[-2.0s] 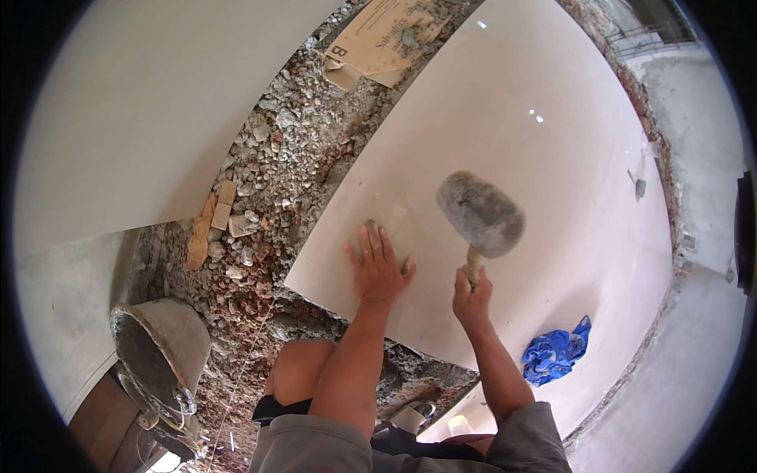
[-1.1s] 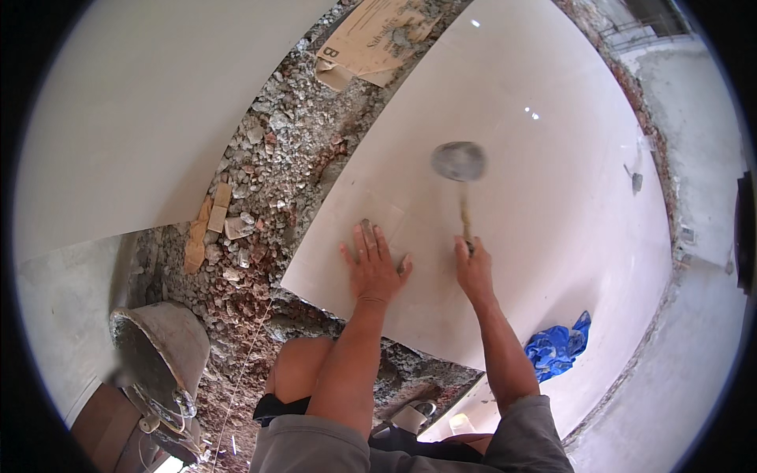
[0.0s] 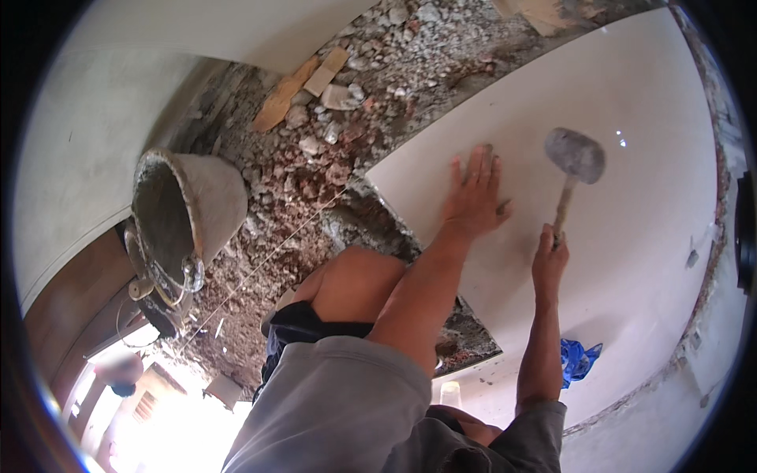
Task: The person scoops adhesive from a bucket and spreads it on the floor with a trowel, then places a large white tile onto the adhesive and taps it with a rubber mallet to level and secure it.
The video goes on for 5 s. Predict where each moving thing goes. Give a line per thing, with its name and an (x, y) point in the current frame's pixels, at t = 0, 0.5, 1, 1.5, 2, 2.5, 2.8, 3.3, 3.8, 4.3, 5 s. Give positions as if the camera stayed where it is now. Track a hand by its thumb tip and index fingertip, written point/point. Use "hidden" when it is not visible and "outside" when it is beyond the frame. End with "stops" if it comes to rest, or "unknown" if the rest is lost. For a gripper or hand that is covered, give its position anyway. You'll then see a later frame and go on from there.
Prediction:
rubber mallet with wooden handle: (571, 174) (642, 170) (633, 191) (599, 304) (626, 295) (633, 280) (624, 273) (599, 310) (592, 307) (579, 326) (579, 326)
steel trowel with wooden handle: (143, 287) (143, 287) (143, 287) (143, 287) (143, 287) (143, 287) (143, 287) (143, 287) (143, 287) (143, 287) (309, 372)
right hand: (544, 229)/(546, 231) (586, 209)/(578, 215) (579, 234)/(574, 243) (558, 312)/(554, 313) (584, 300)/(572, 302) (593, 288)/(580, 294) (586, 296)/(574, 303) (563, 324)/(558, 333) (562, 322)/(569, 322) (156, 296)/(149, 269) (348, 439)/(353, 411)

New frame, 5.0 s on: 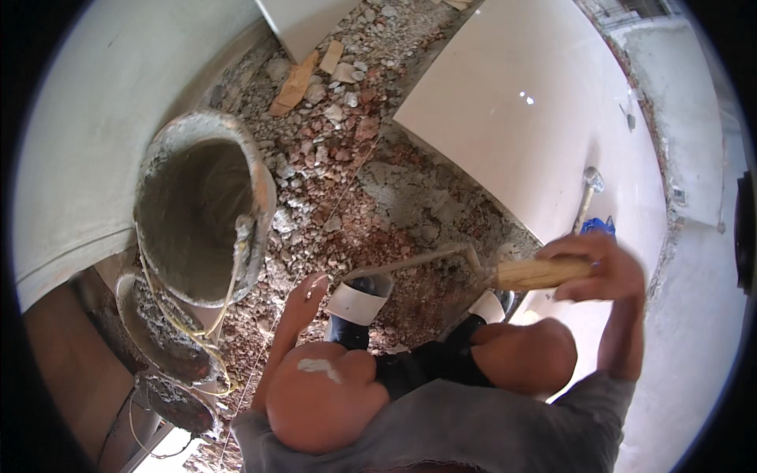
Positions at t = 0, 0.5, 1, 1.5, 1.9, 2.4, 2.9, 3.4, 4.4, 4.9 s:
steel trowel with wooden handle: (464, 258) (474, 299) (443, 174) (533, 253) (549, 261) (552, 275) (561, 272) (534, 247) (490, 257) (474, 290)
left hand: (324, 285)/(322, 275) (345, 274)/(344, 267) (336, 277)/(337, 271) (335, 269)/(333, 266) (333, 265)/(329, 260) (336, 256)/(332, 250) (333, 261)/(329, 255) (329, 261)/(325, 255) (311, 267)/(305, 261) (455, 180)/(461, 167)
right hand: (546, 299)/(530, 256) (497, 314)/(501, 295) (462, 232)/(467, 200) (536, 293)/(543, 270) (545, 298)/(552, 294) (543, 312)/(551, 307) (556, 308)/(562, 305) (529, 285)/(538, 279) (483, 296)/(491, 289) (560, 243)/(564, 246)

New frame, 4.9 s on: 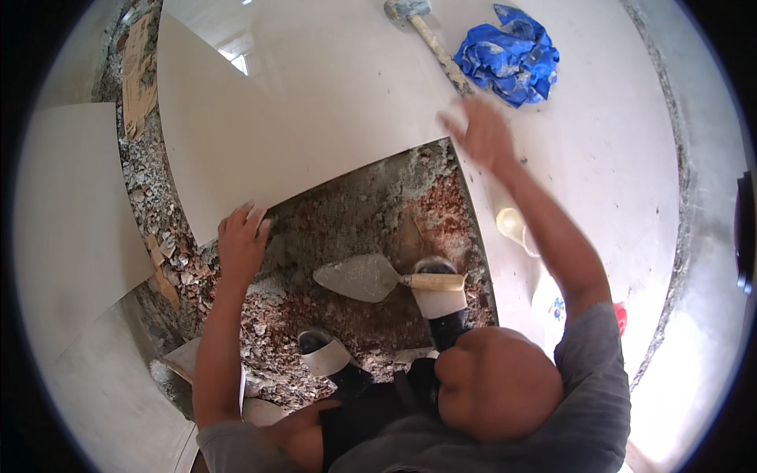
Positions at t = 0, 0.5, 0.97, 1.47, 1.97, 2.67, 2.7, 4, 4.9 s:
rubber mallet with wooden handle: (426, 33) (408, 49) (350, 220) (344, 228) (350, 243) (352, 260) (349, 240) (350, 220) (348, 240)
left hand: (266, 226)/(260, 209) (291, 205)/(277, 188) (312, 254)/(301, 237) (273, 209)/(267, 185) stops
right hand: (437, 123)/(457, 111) (447, 90)/(461, 81) (406, 220)/(418, 203) (394, 228)/(404, 208) (400, 235)/(406, 214) (397, 234)/(405, 213) (396, 223)/(409, 204) (400, 223)/(416, 205) (398, 234)/(412, 213)

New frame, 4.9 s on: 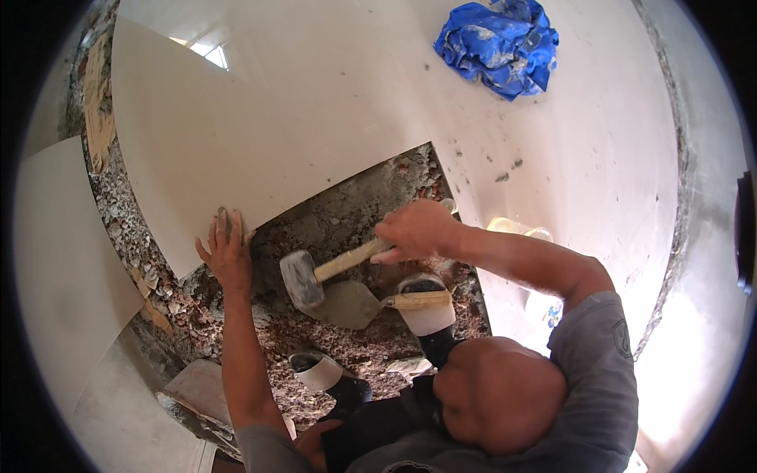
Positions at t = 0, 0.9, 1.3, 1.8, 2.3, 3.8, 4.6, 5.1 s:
rubber mallet with wooden handle: (323, 272) (327, 258) (323, 243) (402, 126) (458, 15) outside outside outside
left hand: (248, 234)/(235, 211) (248, 236)/(235, 213) (247, 235)/(235, 211) (253, 235)/(236, 211) (271, 160)/(233, 142) (322, 44)/(280, 21) stops
right hand: (377, 258)/(392, 230) (383, 253)/(400, 226) (378, 245)/(402, 218) (471, 160)/(486, 158) (488, 68)/(502, 70) (461, 45)/(476, 41) (343, 16)/(365, 23) (441, 8)/(464, 15)

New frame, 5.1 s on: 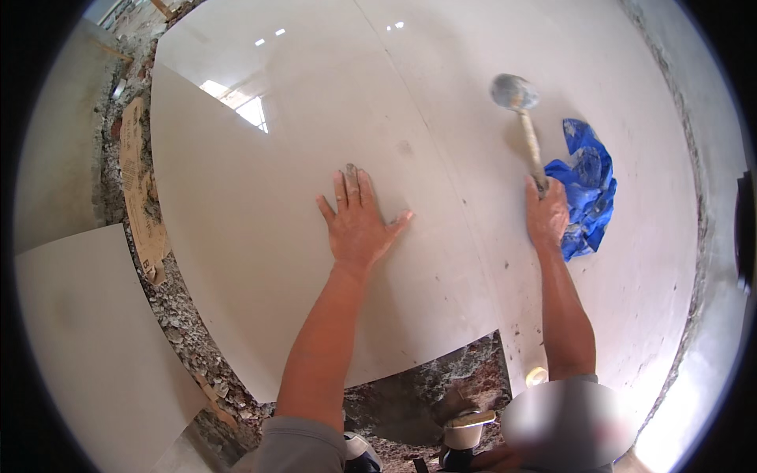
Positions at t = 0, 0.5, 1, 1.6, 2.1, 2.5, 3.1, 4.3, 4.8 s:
rubber mallet with wooden handle: (522, 112) (520, 126) (517, 127) (519, 128) (525, 136) (538, 171) (526, 220) (454, 255) (497, 320)
left hand: (405, 214)/(359, 175) (443, 132)/(414, 96) (417, 69)/(384, 43) (353, 63)/(323, 50) (490, 310)/(494, 268) (468, 293)/(471, 258) (415, 326)/(378, 274) unknown
right hand: (521, 178)/(540, 183) (529, 183)/(549, 187) (528, 187)/(549, 189) (530, 187)/(551, 187) (529, 179)/(548, 185) (531, 172)/(557, 173) (541, 291)/(547, 286) (463, 322)/(474, 322) (494, 376)/(494, 374)

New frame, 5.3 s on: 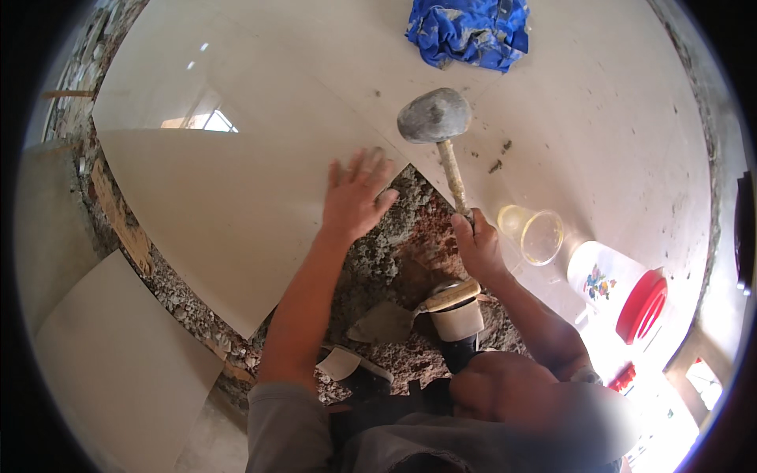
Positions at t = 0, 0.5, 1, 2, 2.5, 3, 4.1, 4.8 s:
rubber mallet with wooden handle: (442, 138) (372, 162) (265, 85) (420, 8) (440, 2) (444, 4) (130, 147) (189, 58)
right hand: (455, 218)/(461, 220) (401, 219)/(415, 204) (312, 119)/(342, 114) (440, 60)/(456, 62) (457, 53)/(480, 51) (459, 54)/(483, 52) (158, 150)/(174, 136) (229, 79)/(251, 67)

